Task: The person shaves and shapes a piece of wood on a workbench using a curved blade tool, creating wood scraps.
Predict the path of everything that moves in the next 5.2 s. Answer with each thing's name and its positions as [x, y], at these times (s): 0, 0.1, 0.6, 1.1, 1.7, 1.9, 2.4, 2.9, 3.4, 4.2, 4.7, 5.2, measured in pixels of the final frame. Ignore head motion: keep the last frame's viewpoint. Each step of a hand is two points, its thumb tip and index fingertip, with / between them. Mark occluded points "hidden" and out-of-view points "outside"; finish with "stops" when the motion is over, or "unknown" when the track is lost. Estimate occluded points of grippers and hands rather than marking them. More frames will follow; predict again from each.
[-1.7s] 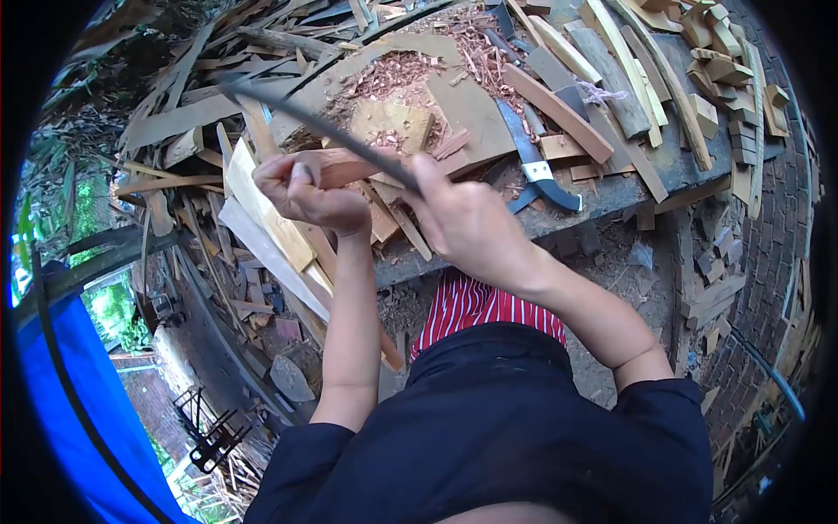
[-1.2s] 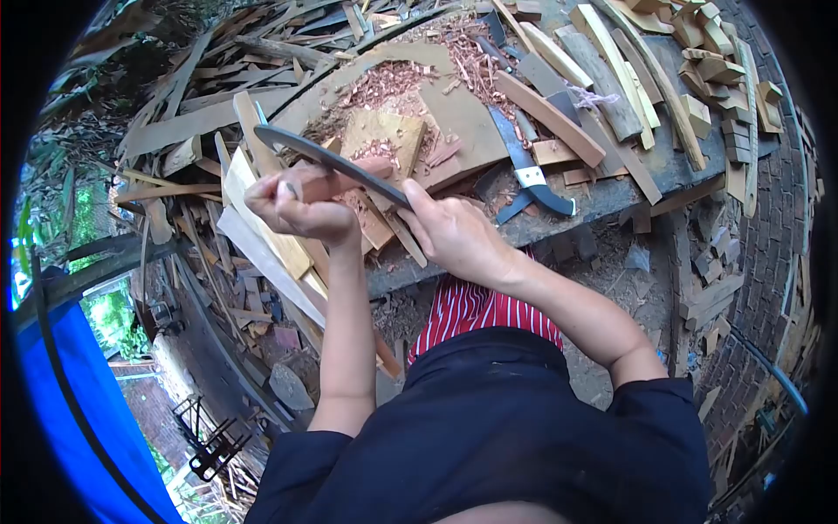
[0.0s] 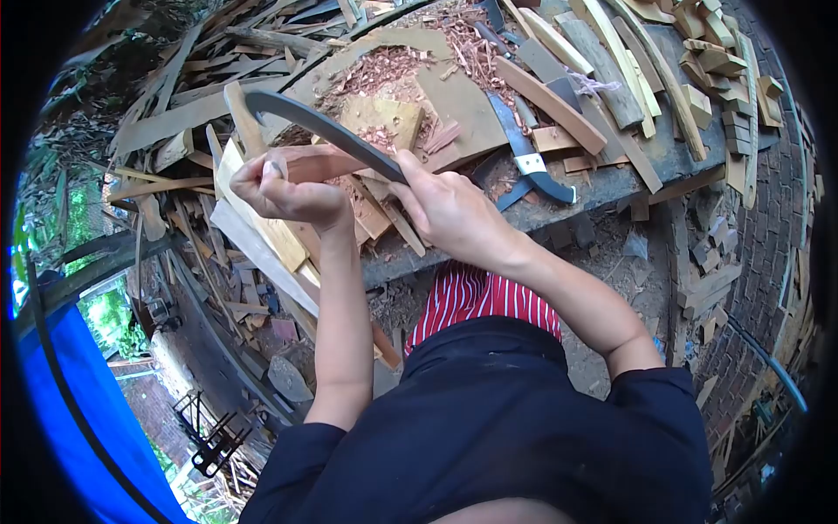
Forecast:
reddish-brown wooden handle piece: [319, 162] [329, 162] [334, 160] [337, 163] [324, 151] [324, 149] [331, 145] [327, 147] [323, 156] [320, 145] [319, 152] [316, 152]
long curved dark blade tool: [347, 140] [338, 100] [354, 146] [407, 149] [390, 143] [333, 114] [353, 126] [325, 92] [372, 147] [380, 120] [337, 129] [353, 104]
left hand: [264, 170]/[264, 165] [271, 168]/[271, 163] [270, 168]/[273, 161] [272, 171]/[277, 165] [252, 154]/[260, 140] [259, 154]/[266, 140] [271, 143]/[272, 129] [270, 151]/[271, 133] [259, 164]/[238, 139] [267, 152]/[247, 140] [285, 161]/[273, 149] [270, 166]/[266, 153]
right hand: [401, 192]/[403, 156] [401, 174]/[406, 128] [417, 185]/[419, 156] [449, 182]/[451, 168] [438, 186]/[444, 172] [397, 170]/[407, 148] [411, 178]/[414, 147] [388, 154]/[391, 122] [423, 179]/[425, 152] [418, 157]/[424, 143] [393, 159]/[392, 139] [413, 154]/[411, 124]

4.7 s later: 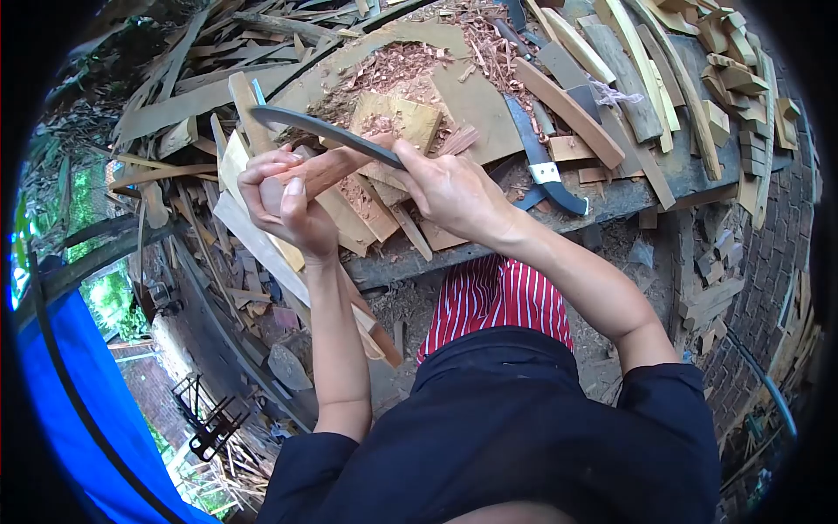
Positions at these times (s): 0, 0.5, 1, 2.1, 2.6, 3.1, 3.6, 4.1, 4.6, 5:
reddish-brown wooden handle piece: [327, 168] [325, 166] [324, 160] [318, 148] [316, 154] [319, 163] [305, 177] [313, 171] stops
long curved dark blade tool: [347, 138] [365, 110] [353, 110] [364, 99] [362, 104] [359, 147] [345, 158] [364, 139] [335, 113] [331, 115]
left hand: [291, 178]/[278, 162] [274, 182]/[270, 165] [287, 165]/[281, 149] [275, 136]/[276, 132] [270, 146]/[268, 141] [277, 154]/[265, 162] [245, 179]/[247, 180] [257, 158]/[256, 164] [255, 167]/[254, 169] [263, 162]/[259, 164]
right hand: [406, 172]/[406, 151] [428, 169]/[427, 135] [409, 172]/[416, 135] [407, 150]/[413, 131] [407, 156]/[413, 137] [419, 190]/[416, 164] [401, 195]/[401, 164] [414, 183]/[419, 163] [390, 169]/[391, 139] [396, 176]/[398, 143]

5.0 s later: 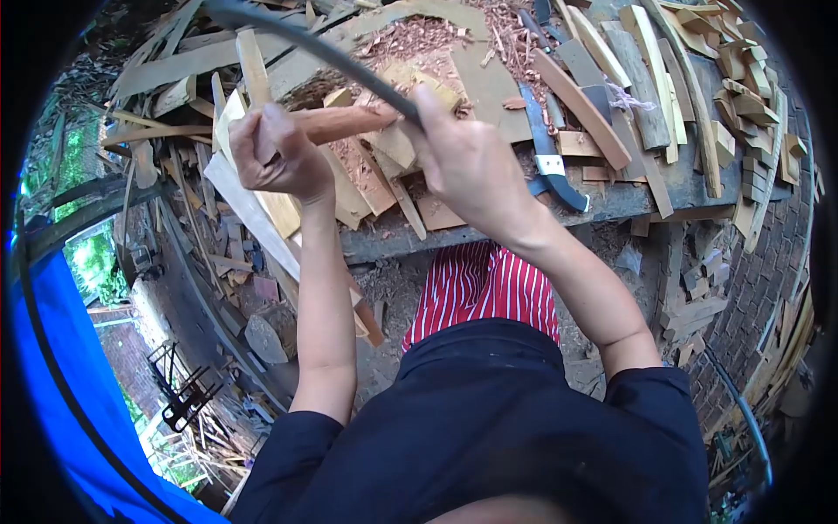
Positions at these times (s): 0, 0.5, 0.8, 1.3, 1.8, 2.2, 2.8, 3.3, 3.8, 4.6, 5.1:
reddish-brown wooden handle piece: [330, 123] [332, 123] [334, 115] [341, 109] [340, 99] [342, 96] [329, 112] [332, 124] [326, 133] [335, 138] [354, 129]
long curved dark blade tool: [352, 69] [355, 64] [394, 89] [390, 79] [383, 68] [396, 77] [379, 100] [365, 94] [370, 75] [411, 110] [397, 109]
left hand: [272, 111]/[266, 113] [274, 117]/[270, 115] [278, 109]/[270, 102] [274, 95]/[271, 95] [288, 74]/[281, 77] [282, 64]/[274, 78] [262, 101]/[273, 98] [262, 123]/[273, 118] [225, 142]/[254, 135] [253, 150]/[277, 136] [281, 125]/[315, 119]
right hand: [413, 141]/[419, 108] [418, 128]/[424, 102] [440, 136]/[441, 113] [442, 143]/[445, 119] [431, 131]/[438, 112] [437, 145]/[445, 122] [428, 147]/[433, 124] [427, 149]/[428, 115] [431, 131]/[435, 104] [452, 147]/[453, 128] [447, 145]/[449, 126]

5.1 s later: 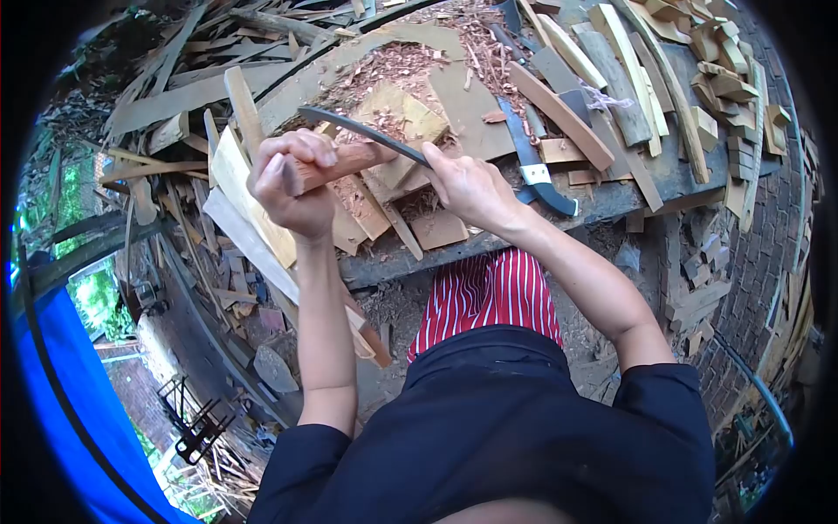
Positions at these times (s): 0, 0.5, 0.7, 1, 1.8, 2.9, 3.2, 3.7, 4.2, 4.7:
reddish-brown wooden handle piece: [340, 162] [352, 164] [353, 165] [357, 164] [352, 169] [317, 169] [320, 172] [317, 171] [312, 173] [324, 167]
long curved dark blade tool: [381, 138] [387, 119] [359, 112] [364, 99] [368, 108] [397, 138] [341, 125] [360, 146] [392, 146] [384, 143]
left hand: [274, 164]/[304, 156] [277, 179]/[306, 180] [280, 179]/[310, 180] [290, 179]/[319, 183] [288, 181]/[317, 182] [232, 174]/[263, 166] [235, 185]/[259, 173] [247, 175]/[266, 167] [241, 184]/[259, 174] [254, 174]/[273, 168]
right hand: [431, 168]/[431, 149] [437, 161]/[438, 139] [425, 172]/[427, 148] [427, 162]/[433, 141] [427, 169]/[435, 146] [442, 177]/[440, 159] [404, 178]/[406, 154] [418, 188]/[418, 168] [429, 187]/[432, 168] [429, 188]/[432, 170]

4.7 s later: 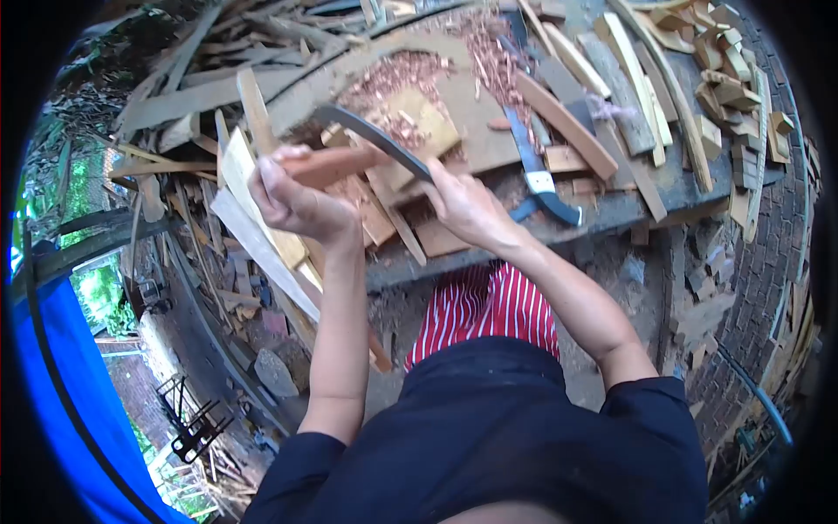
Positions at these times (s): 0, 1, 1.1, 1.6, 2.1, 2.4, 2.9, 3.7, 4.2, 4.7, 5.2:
reddish-brown wooden handle piece: [330, 165] [337, 161] [336, 160] [335, 157] [308, 202] [325, 229] [412, 148] [351, 144] [341, 166] [313, 179] [378, 222]
long curved dark blade tool: [390, 147] [383, 147] [408, 135] [407, 140] [441, 116] [442, 109] [427, 93] [427, 93] [427, 93] [458, 106] [461, 108]
left hand: [263, 169]/[281, 164] [268, 161]/[287, 151] [259, 166]/[281, 155] [268, 157]/[284, 145] [214, 219]/[230, 215] [226, 240]/[237, 245] [345, 166]/[343, 149] [366, 144]/[339, 127] [360, 182]/[344, 155] [293, 182]/[287, 164] [399, 218]/[408, 210]
right hand: [433, 191]/[436, 174] [429, 183]/[431, 166] [443, 165]/[446, 151] [444, 178]/[451, 169] [474, 156]/[483, 131] [467, 152]/[469, 134] [438, 106]/[453, 113] [363, 127]/[362, 129] [357, 153]/[364, 150] [503, 146]/[502, 132] [500, 149]/[504, 134]

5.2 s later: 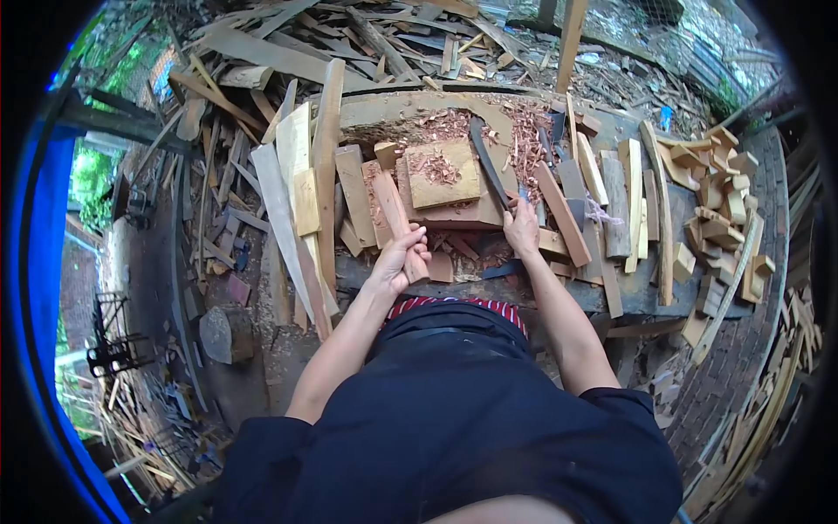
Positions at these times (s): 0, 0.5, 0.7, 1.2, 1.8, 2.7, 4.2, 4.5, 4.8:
reddish-brown wooden handle piece: [399, 224] [409, 212] [408, 223] [407, 225] [397, 201] [387, 185] [400, 162] [409, 167] [410, 165]
long curved dark blade tool: [491, 172] [490, 170] [492, 171] [491, 172] [491, 173] [440, 182] [446, 143] [452, 149] [452, 173]
left hand: [418, 227]/[423, 227] [403, 252]/[387, 222] [399, 255]/[392, 228] [390, 254]/[388, 229] [377, 227]/[375, 202] [385, 184]/[382, 180] [408, 161]/[401, 161] stops
right hand: [505, 214]/[513, 204] [507, 214]/[510, 194] [507, 216]/[513, 202] [507, 220]/[511, 201] [508, 220]/[512, 202] [464, 217]/[465, 206] [460, 201]/[469, 194] [463, 200]/[472, 196] [461, 209]/[470, 205]

